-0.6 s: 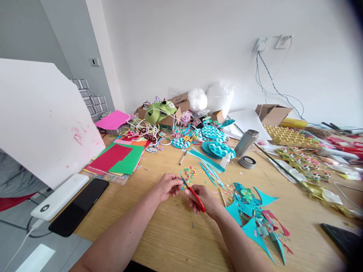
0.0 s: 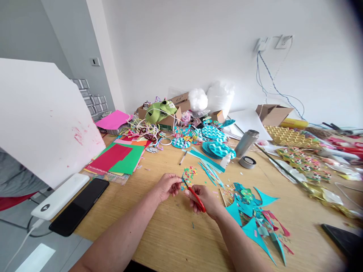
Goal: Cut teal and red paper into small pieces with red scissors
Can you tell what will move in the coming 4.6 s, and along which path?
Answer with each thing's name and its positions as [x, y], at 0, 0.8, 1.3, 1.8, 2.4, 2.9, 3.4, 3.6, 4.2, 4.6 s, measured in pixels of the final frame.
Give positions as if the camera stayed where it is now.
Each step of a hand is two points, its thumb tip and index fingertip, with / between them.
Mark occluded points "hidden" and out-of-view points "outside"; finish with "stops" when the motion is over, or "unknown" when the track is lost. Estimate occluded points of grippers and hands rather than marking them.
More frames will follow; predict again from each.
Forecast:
red scissors: [195, 196] [195, 196] [194, 196] [195, 196] [198, 184] [203, 182] stops
small teal paper piece: [183, 181] [183, 181] [183, 180] [183, 181] [186, 184] [184, 187] [182, 189] [182, 189] [180, 187] [180, 178]
left hand: [183, 180]/[182, 183] [184, 182]/[182, 183] [183, 181]/[182, 181] [184, 181]/[183, 181] [186, 183]/[185, 184] [183, 188]/[183, 188] [180, 192]/[182, 189] [179, 191]/[181, 191] [182, 191]/[183, 188] [180, 177]/[183, 177]
right hand: [184, 193]/[190, 197] [184, 194]/[191, 198] [183, 193]/[191, 197] [183, 193]/[192, 197] [189, 181]/[196, 183] [195, 178]/[201, 179] stops

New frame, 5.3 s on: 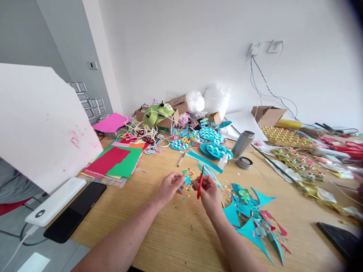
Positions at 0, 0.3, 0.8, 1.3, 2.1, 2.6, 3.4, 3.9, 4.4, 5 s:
red scissors: [200, 184] [195, 187] [194, 188] [191, 195] stops
small teal paper piece: [187, 180] [183, 181] [180, 180] [175, 174] [178, 178] [179, 180] stops
left hand: [185, 180]/[185, 177] [186, 184]/[185, 186] [184, 182]/[183, 183] [176, 176]/[175, 177] [181, 181]/[179, 181] [182, 182]/[181, 183] stops
right hand: [193, 180]/[199, 181] [189, 182]/[193, 184] [187, 183]/[191, 187] [181, 191]/[187, 198] stops

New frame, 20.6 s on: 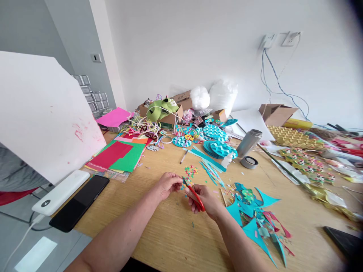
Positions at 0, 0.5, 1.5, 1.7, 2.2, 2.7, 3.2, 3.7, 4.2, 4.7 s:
red scissors: [194, 194] [195, 194] [186, 183] [195, 182] [196, 182] [194, 182] [195, 183] stops
small teal paper piece: [184, 181] [183, 183] [176, 175] [177, 173] [184, 178] [186, 179] [188, 181] [187, 183] stops
left hand: [183, 181]/[182, 182] [182, 180]/[182, 181] [177, 173]/[175, 175] [177, 174]/[175, 174] [185, 179]/[182, 177] [187, 180]/[186, 181] [189, 183]/[187, 183] [188, 185]/[187, 186] [187, 187]/[186, 188] [187, 188]/[186, 190]
right hand: [184, 189]/[190, 198] [183, 190]/[191, 196] [187, 184]/[188, 183] [194, 179]/[195, 180] [191, 180]/[196, 180] [185, 178]/[192, 179] [188, 180]/[193, 180] [188, 184]/[192, 184] stops

